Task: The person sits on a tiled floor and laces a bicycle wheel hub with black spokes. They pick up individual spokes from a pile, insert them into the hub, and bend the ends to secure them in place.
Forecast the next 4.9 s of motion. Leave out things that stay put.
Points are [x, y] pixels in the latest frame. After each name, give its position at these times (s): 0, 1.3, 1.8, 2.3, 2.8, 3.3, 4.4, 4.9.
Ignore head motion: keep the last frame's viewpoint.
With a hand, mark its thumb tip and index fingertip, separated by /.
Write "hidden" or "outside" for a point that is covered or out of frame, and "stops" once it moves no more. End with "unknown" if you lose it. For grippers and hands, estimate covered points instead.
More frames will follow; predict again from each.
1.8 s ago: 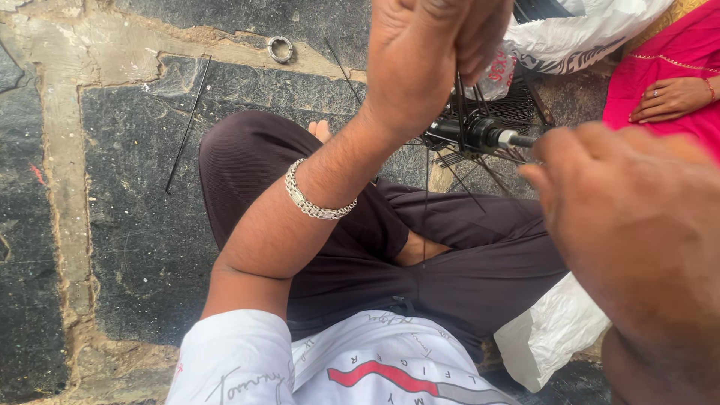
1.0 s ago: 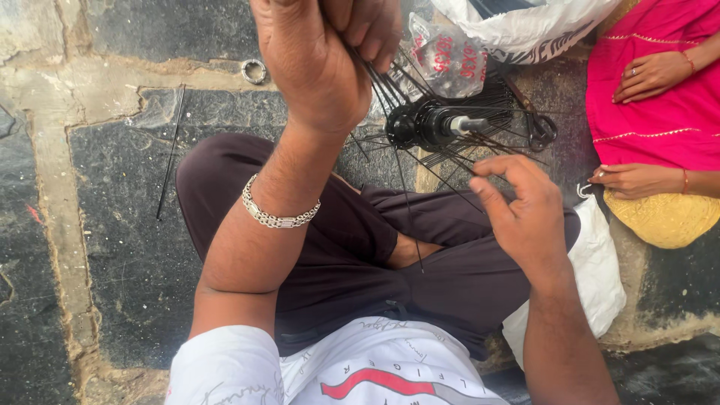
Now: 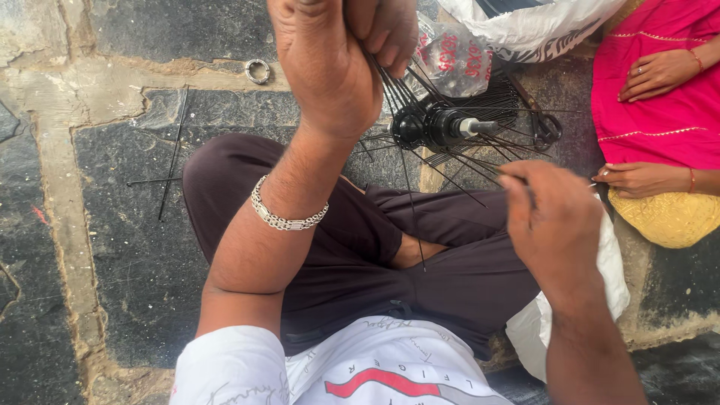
black bicycle hub with spokes: [434, 126] [442, 130] [444, 134] [440, 144] [471, 138] [487, 164] [464, 162] [482, 174]
left hand: outside/[344, 45] outside/[335, 39] outside/[344, 37] outside/[332, 35] outside/[353, 18] outside/[375, 45] outside/[348, 48] outside/[375, 59]
right hand: [508, 178]/[507, 174] [485, 165]/[493, 153] [470, 168]/[476, 154] [468, 161]/[473, 155] [571, 213]/[574, 210] [631, 195]/[657, 181] [494, 180]/[499, 175] [531, 180]/[528, 183]

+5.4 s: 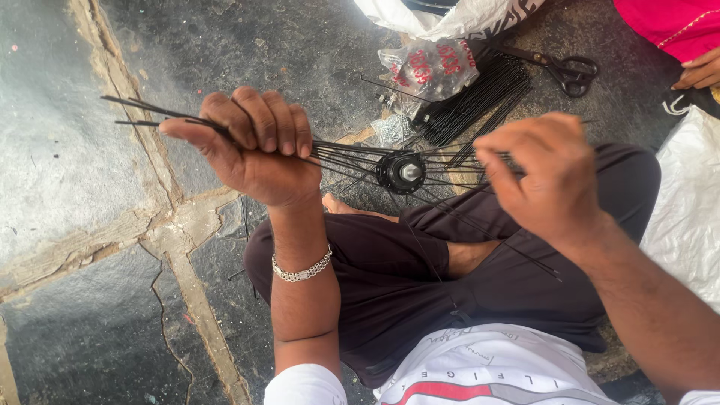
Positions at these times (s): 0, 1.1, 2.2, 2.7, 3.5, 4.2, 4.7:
black bicycle hub with spokes: [402, 172] [396, 173] [398, 180] [392, 176] [357, 156] [350, 163] [370, 174]
left hand: [167, 139]/[242, 146] [172, 142]/[248, 145] [170, 136]/[245, 146] [180, 114]/[256, 132] [195, 123]/[267, 127] [194, 152]/[273, 147] [174, 137]/[253, 139]
right hand: [480, 147]/[483, 143] [527, 149]/[525, 148] [535, 122]/[526, 116] [545, 100]/[514, 101] [497, 183]/[470, 148] [546, 248]/[519, 210] [483, 217]/[472, 191]

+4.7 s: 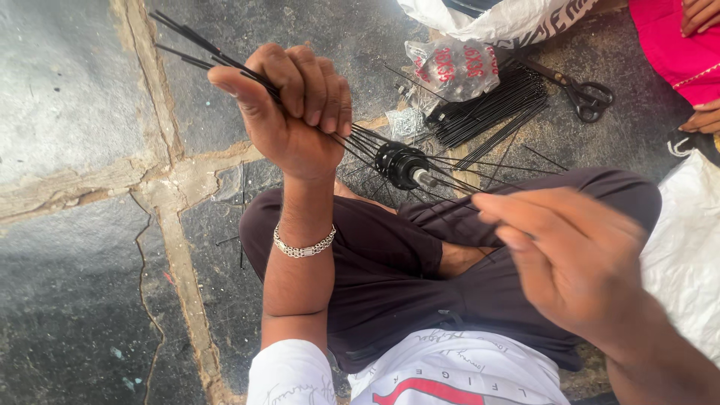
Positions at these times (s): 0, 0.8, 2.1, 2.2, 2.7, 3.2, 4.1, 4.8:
black bicycle hub with spokes: [402, 165] [403, 163] [355, 166] [355, 167] [384, 168] [374, 163] [343, 164] [346, 177]
left hand: [212, 91]/[288, 109] [209, 93]/[288, 117] [222, 87]/[302, 103] [225, 90]/[302, 106] [212, 93]/[289, 103] [220, 97]/[301, 108] [231, 84]/[289, 104] [223, 76]/[287, 105]
right hand: [507, 225]/[502, 197] [486, 168]/[488, 159] [528, 189]/[546, 166] [475, 184]/[473, 153] [462, 179]/[461, 164] [495, 168]/[491, 163] [506, 266]/[545, 179] [440, 213]/[461, 84]

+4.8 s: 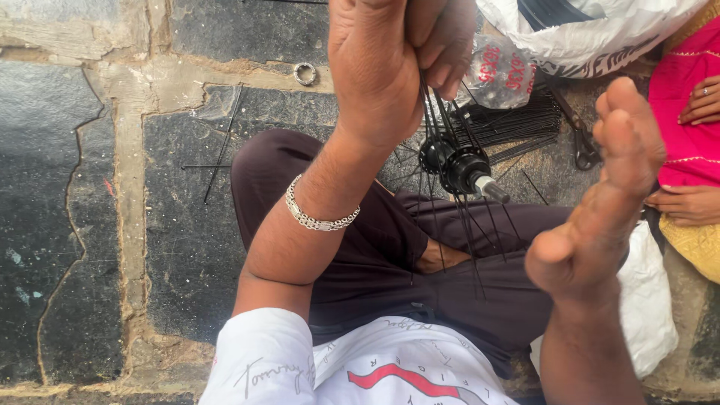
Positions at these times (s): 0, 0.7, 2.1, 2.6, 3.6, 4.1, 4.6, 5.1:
black bicycle hub with spokes: [457, 165] [449, 138] hidden [435, 150] [440, 139] [436, 144] [437, 144] [430, 144]
small bunch of black spokes: hidden [503, 162] [681, 165] [583, 202] [593, 185] [600, 167] [609, 165] [616, 158]
left hand: outside/[409, 47] outside/[302, 33] unknown
right hand: [546, 241]/[619, 117] [504, 153]/[527, 164] [671, 164]/[696, 156] [566, 193]/[619, 190] [581, 173]/[652, 175] [579, 160]/[653, 161] [567, 159]/[658, 153] [566, 153]/[631, 144]

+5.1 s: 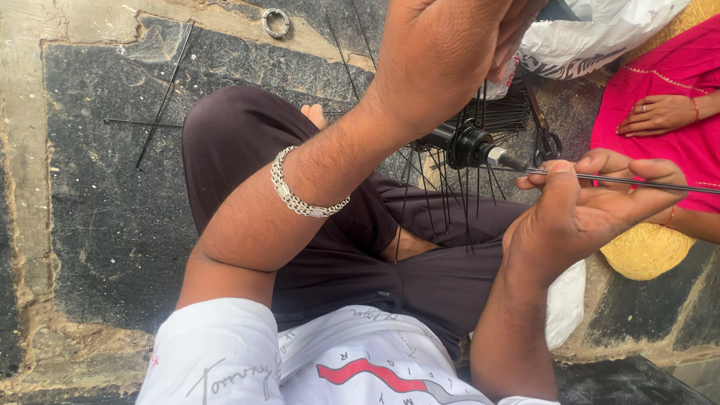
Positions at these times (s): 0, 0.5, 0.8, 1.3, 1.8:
black bicycle hub with spokes: [459, 142] [459, 144] [458, 143] [467, 138] [475, 134]
small bunch of black spokes: [608, 179] [606, 171] [609, 165] [617, 166] [623, 165]
left hand: outside/[525, 26] outside/[514, 45] [506, 23]/[511, 39] [509, 25]/[510, 40] [519, 32]/[522, 47]
right hand: [559, 165]/[626, 169] [557, 163]/[630, 151] [549, 156]/[612, 145] [560, 148]/[607, 141] [576, 145]/[602, 142]

